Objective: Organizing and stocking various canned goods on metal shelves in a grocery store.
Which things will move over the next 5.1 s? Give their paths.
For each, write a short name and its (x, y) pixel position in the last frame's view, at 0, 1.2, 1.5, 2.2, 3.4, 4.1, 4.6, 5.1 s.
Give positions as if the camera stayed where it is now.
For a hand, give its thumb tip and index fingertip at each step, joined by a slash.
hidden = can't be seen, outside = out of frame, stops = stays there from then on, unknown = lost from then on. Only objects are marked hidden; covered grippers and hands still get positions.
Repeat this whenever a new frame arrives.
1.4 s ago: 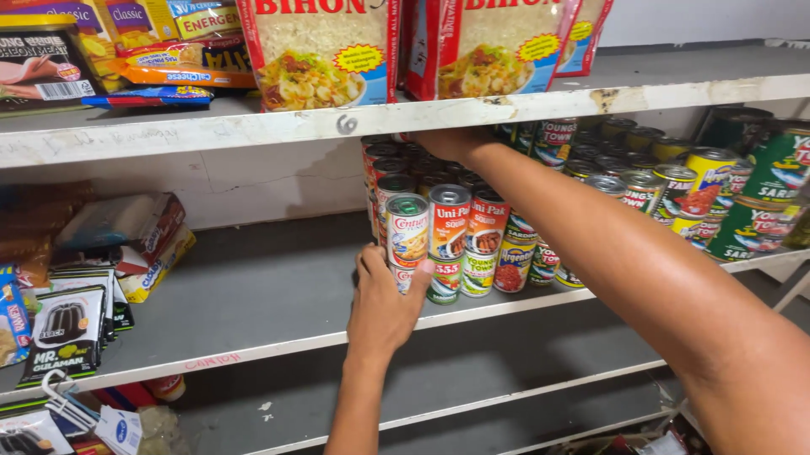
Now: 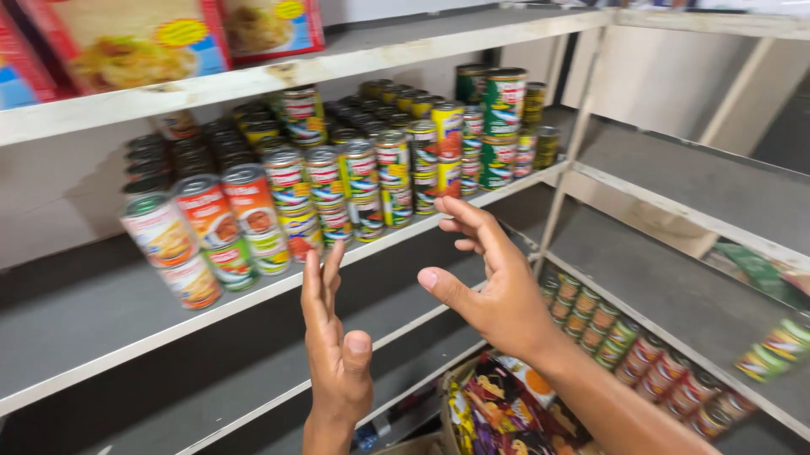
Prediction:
green Fresca sardines can: (787, 339) (787, 339) (787, 339) (787, 339) outside outside outside outside
green Fresca sardines can: (761, 364) (761, 364) (761, 364) (761, 364) outside outside outside outside
left hand: (359, 333)/(309, 249) outside outside outside/(770, 344) outside outside outside outside
right hand: (423, 276)/(444, 200) outside outside outside outside outside outside outside

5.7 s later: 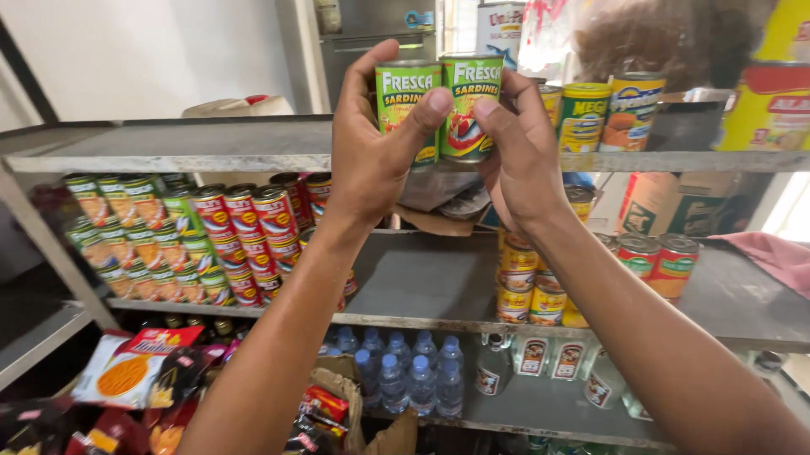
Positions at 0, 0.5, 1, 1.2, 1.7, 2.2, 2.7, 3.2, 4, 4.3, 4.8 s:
green Fresca sardines can: (471, 107) outside outside hidden hidden hidden hidden hidden hidden hidden hidden
green Fresca sardines can: (409, 111) outside hidden hidden hidden hidden hidden hidden hidden hidden hidden
left hand: (442, 98)/(401, 46) outside unknown
right hand: (486, 104)/(485, 68) outside unknown

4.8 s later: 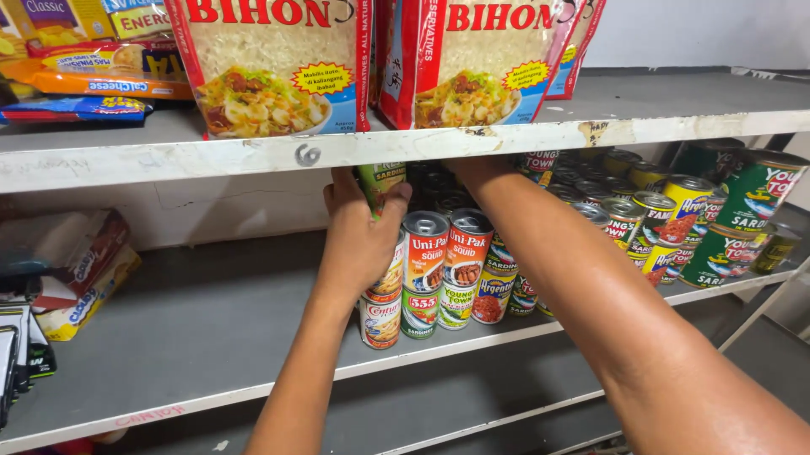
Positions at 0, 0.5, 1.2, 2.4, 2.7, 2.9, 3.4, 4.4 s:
left hand: (406, 191)/(365, 155) (408, 192)/(370, 157) (413, 189)/(377, 151) (343, 138)/(340, 134) (346, 130)/(340, 129) (354, 140)/(347, 137) (347, 134)/(344, 129) (341, 178)/(333, 152)
right hand: (435, 134)/(427, 119) (485, 207)/(476, 192) (416, 134)/(409, 122) (371, 191)/(370, 170) (370, 191)/(369, 171) (367, 189)/(366, 171) (369, 191)/(368, 173) (374, 194)/(369, 175)

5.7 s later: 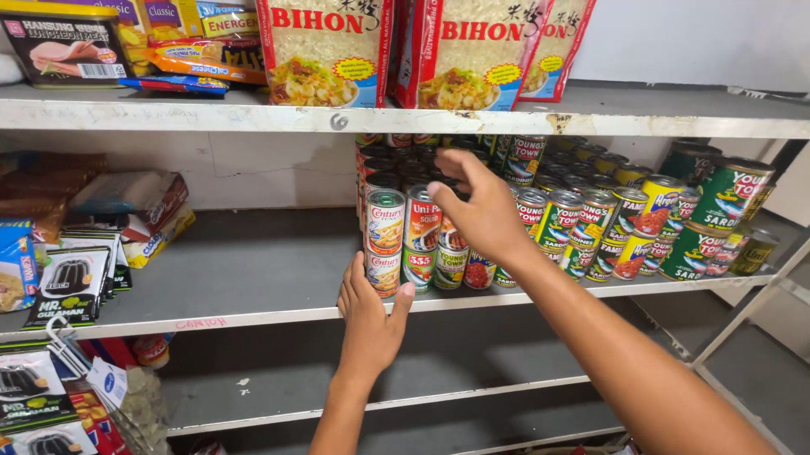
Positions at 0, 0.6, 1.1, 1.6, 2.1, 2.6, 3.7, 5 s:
left hand: (410, 288)/(359, 254) (488, 363)/(426, 306) outside/(668, 386) outside unknown
right hand: (433, 187)/(442, 152) (547, 314)/(565, 253) outside outside unknown

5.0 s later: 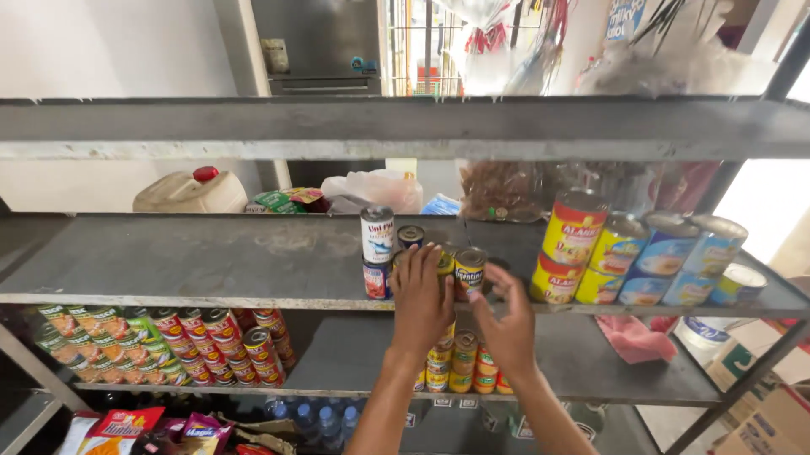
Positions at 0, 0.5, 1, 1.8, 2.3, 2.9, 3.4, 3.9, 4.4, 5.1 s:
yellow and green Mega sardines can: (444, 264) (444, 264) (444, 264) (447, 264) (428, 264) (394, 276) (409, 322) (395, 322) (388, 322) (385, 320)
yellow Argentina meat can: (470, 273) (470, 273) (471, 268) (475, 270) (472, 272) (442, 291) (429, 332) (418, 345) (415, 339) (411, 334)
blue Purefoods corned beef can: (410, 239) hidden hidden hidden hidden hidden hidden hidden hidden (434, 192)
left hand: (448, 279)/(436, 247) (437, 250)/(438, 238) (440, 250)/(439, 239) (439, 245)/(441, 240) (421, 236)/(419, 229) (402, 256)/(397, 234) (400, 296)/(424, 266) (379, 296)/(404, 267) (372, 302)/(394, 261) (370, 301)/(387, 260)
right hand: (474, 295)/(489, 268) (471, 254)/(492, 218) (465, 252)/(478, 223) (461, 251)/(480, 226) (456, 254)/(476, 230) (435, 268)/(465, 229) (420, 287)/(428, 240) (413, 274)/(410, 240) (428, 224)/(425, 205) (441, 215)/(455, 208)

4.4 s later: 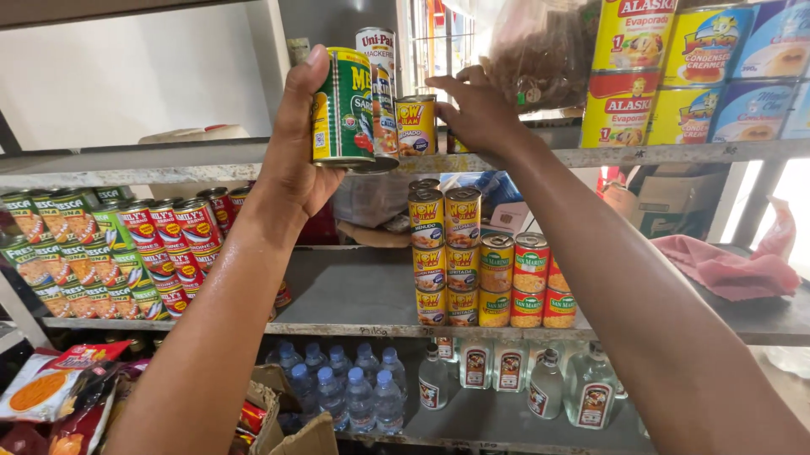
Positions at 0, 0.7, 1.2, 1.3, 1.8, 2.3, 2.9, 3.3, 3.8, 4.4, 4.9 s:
yellow and green Mega sardines can: (343, 109) (338, 110) (330, 107) (327, 109) (273, 116) outside hidden hidden hidden hidden hidden
yellow Argentina meat can: (383, 114) (377, 115) (368, 108) (365, 112) (163, 0) outside hidden hidden hidden hidden hidden
blue Purefoods corned beef can: hidden (450, 84) (470, 71) (439, 86) (327, 102) outside hidden hidden hidden hidden hidden
left hand: (312, 57)/(371, 65) (310, 59)/(361, 68) (296, 55)/(349, 63) (293, 57)/(341, 63) (254, 61)/(279, 67) outside unknown
right hand: (439, 108)/(433, 78) (456, 96)/(475, 85) (495, 48)/(508, 32) (468, 57)/(471, 42) (336, 78)/(330, 63) outside unknown

